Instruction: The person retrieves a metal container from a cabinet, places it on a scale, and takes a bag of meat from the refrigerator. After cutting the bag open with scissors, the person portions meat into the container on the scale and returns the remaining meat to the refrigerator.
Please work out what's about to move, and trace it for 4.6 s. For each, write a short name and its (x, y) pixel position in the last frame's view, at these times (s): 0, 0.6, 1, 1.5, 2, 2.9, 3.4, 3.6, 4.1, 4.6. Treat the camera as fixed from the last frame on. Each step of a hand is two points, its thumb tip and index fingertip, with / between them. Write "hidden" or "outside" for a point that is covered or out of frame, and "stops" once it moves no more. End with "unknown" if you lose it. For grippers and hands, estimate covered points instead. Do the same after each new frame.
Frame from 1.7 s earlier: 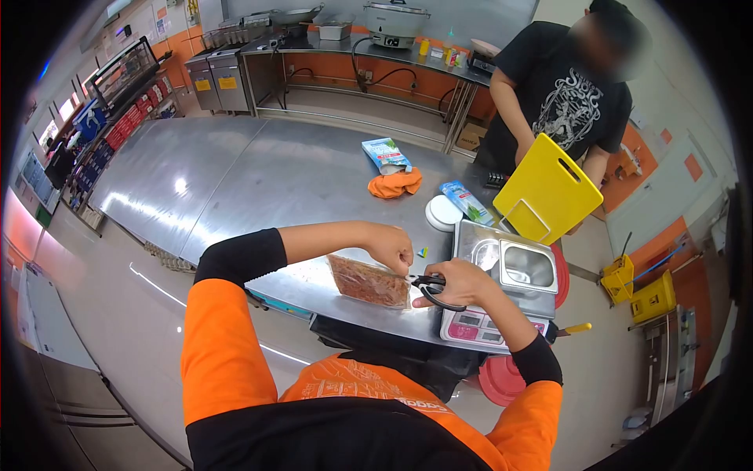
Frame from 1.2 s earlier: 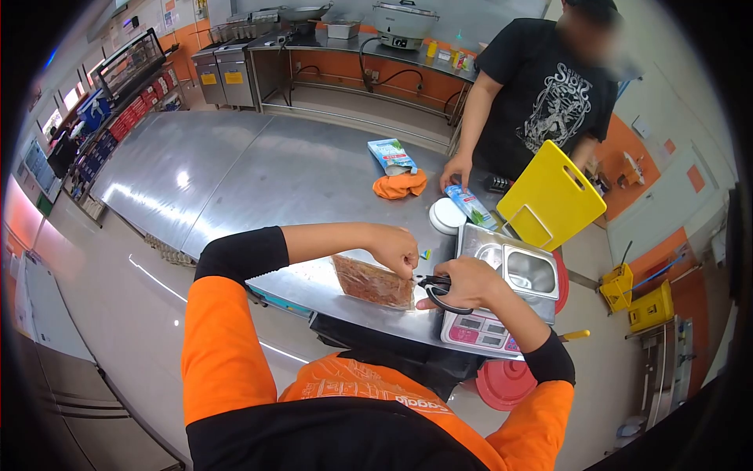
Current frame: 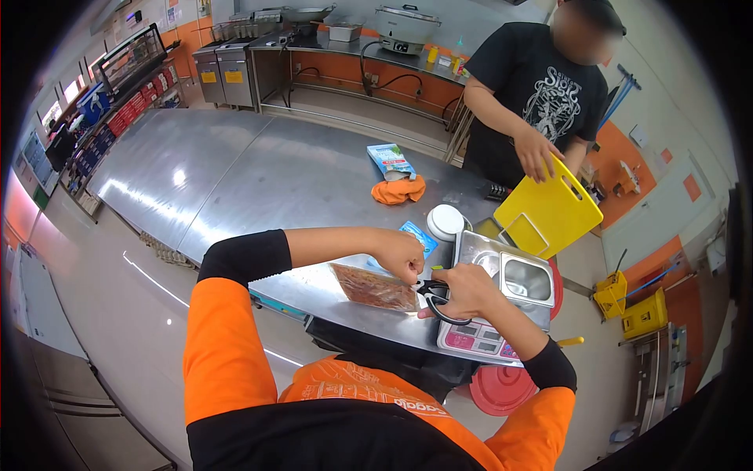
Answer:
black-handled scissors: (434, 293) (438, 301) (443, 303) (438, 295) (438, 291) (439, 297) (444, 302) (445, 304) (442, 301) (438, 297)
left hand: (406, 279)/(396, 269) (412, 288)/(405, 281) (417, 289)/(410, 283) (411, 277)/(402, 269) (405, 268)/(395, 267) (404, 278)/(404, 272) (408, 283)/(407, 281) stops
right hand: (422, 317)/(443, 289) (419, 322)/(437, 298) (417, 321)/(433, 298) (418, 320)/(439, 295) (425, 319)/(443, 293) (422, 326)/(442, 297) (429, 328)/(449, 303) stops

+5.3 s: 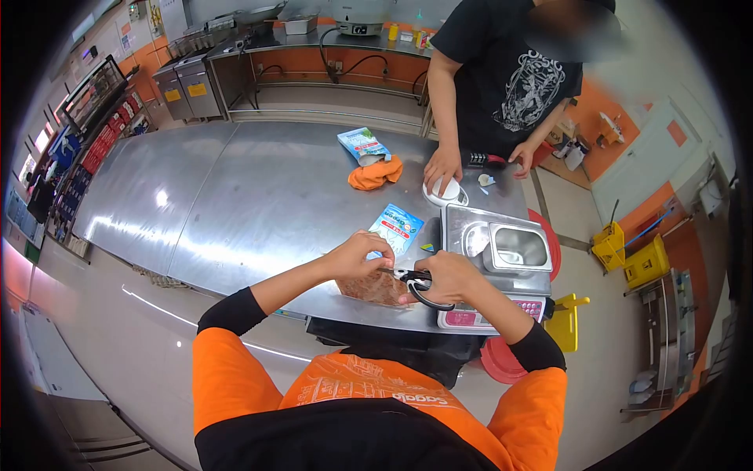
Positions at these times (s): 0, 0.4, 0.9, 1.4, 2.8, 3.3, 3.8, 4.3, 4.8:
black-handled scissors: (415, 280) (411, 279) (459, 295) (417, 285) (425, 302) stops
clear plastic bag of meat: (373, 286) (371, 285) (375, 279) (383, 274) (424, 289) (505, 327) (553, 375) (611, 272) (569, 245)
left hand: (389, 267)/(387, 265) (389, 266)/(387, 266) (376, 249)/(373, 248) (369, 261)/(368, 245) (382, 265)/(393, 274) (471, 318)/(502, 327) (568, 377)/(577, 371) (632, 269)/(632, 256) (549, 213)/(539, 196)
right hand: (403, 307)/(425, 282) (399, 306)/(420, 281) (449, 310)/(472, 307) (417, 299)/(421, 301) (537, 319)/(537, 315) (535, 318)/(535, 314) (529, 360)/(508, 387) (597, 296)/(586, 278) (584, 255)/(572, 244)

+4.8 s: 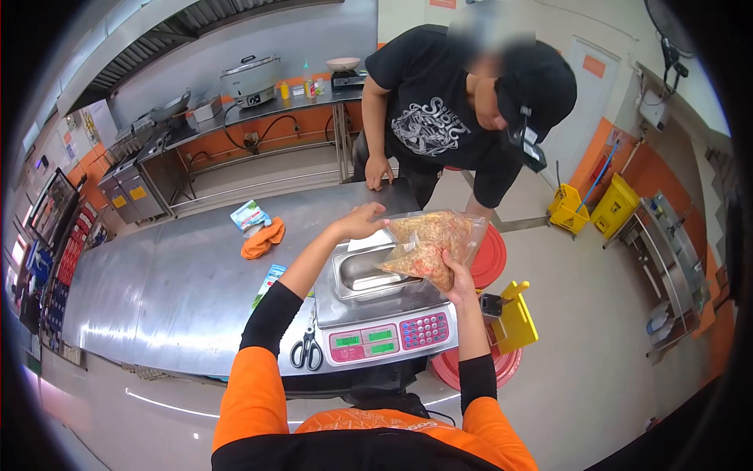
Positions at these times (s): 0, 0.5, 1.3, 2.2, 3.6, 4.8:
clear plastic bag of meat: (431, 245) (419, 239) (402, 230) (397, 228) (386, 226) (385, 216)
left hand: (390, 222)/(383, 208) (386, 232)/(386, 225) (371, 245)/(373, 239) (371, 245)/(371, 225) (377, 244)/(375, 232) (367, 233)/(362, 222)
right hand: (446, 250)/(436, 242) (438, 247)/(433, 233) (413, 237)/(414, 212) (414, 234)/(413, 208) (403, 228)/(404, 210) (410, 214)/(421, 202)

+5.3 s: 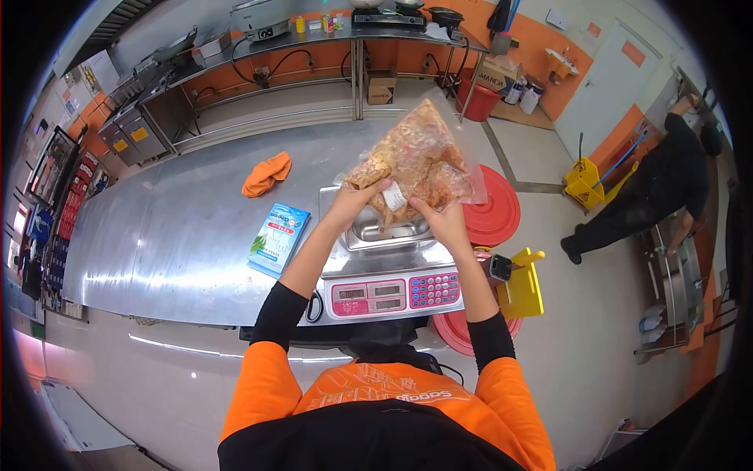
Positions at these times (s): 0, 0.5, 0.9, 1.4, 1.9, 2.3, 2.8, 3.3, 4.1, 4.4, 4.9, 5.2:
left hand: (389, 181)/(385, 168) (396, 195)/(390, 174) (385, 188)/(384, 175) (387, 195)/(386, 181) (391, 197)/(391, 183) (387, 195)/(388, 181) (388, 210)/(389, 191) (385, 201)/(385, 184) (390, 202)/(387, 185) (384, 198)/(386, 184) (383, 199)/(384, 179) (386, 185)/(384, 166)
right hand: (413, 200)/(422, 181) (412, 201)/(421, 184) (418, 203)/(427, 183) (423, 204)/(426, 185) (408, 210)/(414, 192) (405, 218)/(415, 204) (410, 211)/(412, 197) (401, 214)/(409, 191) (416, 210)/(418, 197) (406, 219)/(414, 195) (426, 202)/(432, 185) (422, 201)/(426, 182)

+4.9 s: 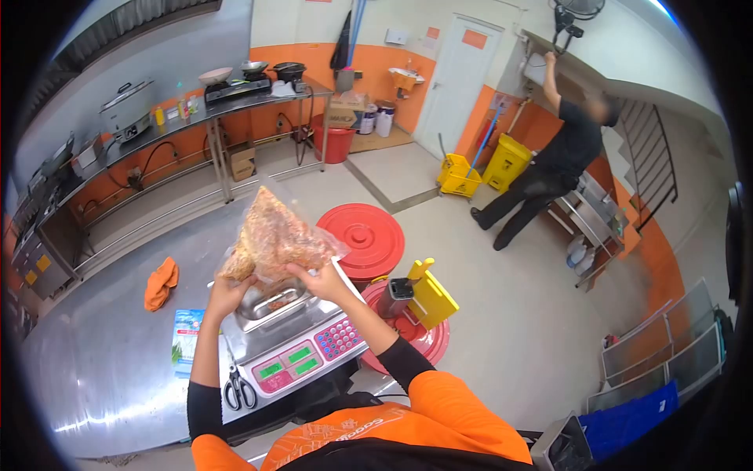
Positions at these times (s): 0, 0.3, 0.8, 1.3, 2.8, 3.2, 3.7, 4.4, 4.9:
left hand: (256, 277)/(251, 259) (251, 265)/(246, 248) (250, 260)/(249, 250) (249, 259)/(248, 250) (258, 276)/(257, 259) (258, 278)/(257, 258) (258, 278)/(255, 261) stops
right hand: (289, 266)/(290, 249) (286, 267)/(285, 248) (286, 249)/(286, 239) (284, 251)/(283, 239) (277, 285)/(274, 265) (282, 283)/(283, 271) (279, 289)/(280, 270) (273, 283)/(269, 270) (289, 256)/(285, 239)

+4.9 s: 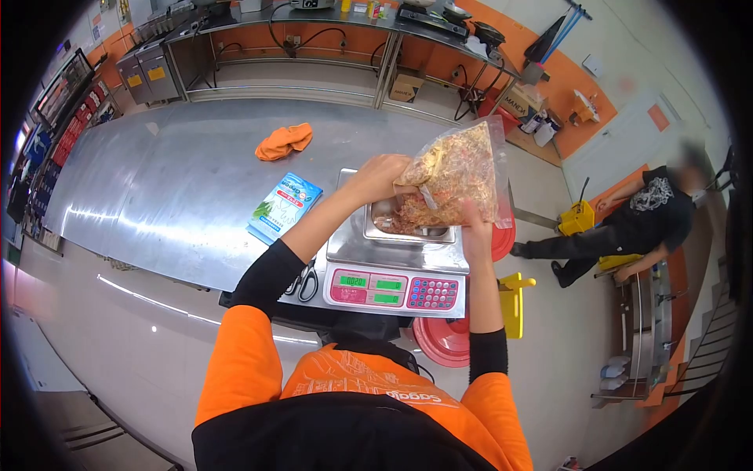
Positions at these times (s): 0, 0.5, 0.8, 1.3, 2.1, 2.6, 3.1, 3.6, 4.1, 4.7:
clear plastic bag of meat: (452, 179) (469, 176) (465, 176) (461, 181) (461, 190) (462, 191) (457, 192) (459, 187) (452, 188) (459, 206)
left hand: (416, 193)/(419, 173) (416, 178)/(417, 164) (411, 179)/(412, 176) (407, 167)/(409, 164) (417, 190)/(420, 185) (410, 184)/(413, 173) (419, 191)/(424, 178) (423, 179)/(431, 168) (420, 201)/(427, 170) (378, 200)/(379, 167)
right hand: (469, 200)/(466, 182) (507, 195)/(495, 176) (509, 193)/(493, 173) (508, 192)/(492, 171) (512, 191)/(490, 169) (504, 187)/(484, 168) (504, 185)/(485, 168) (450, 204)/(461, 173) (441, 200)/(450, 186) (445, 211)/(455, 190)

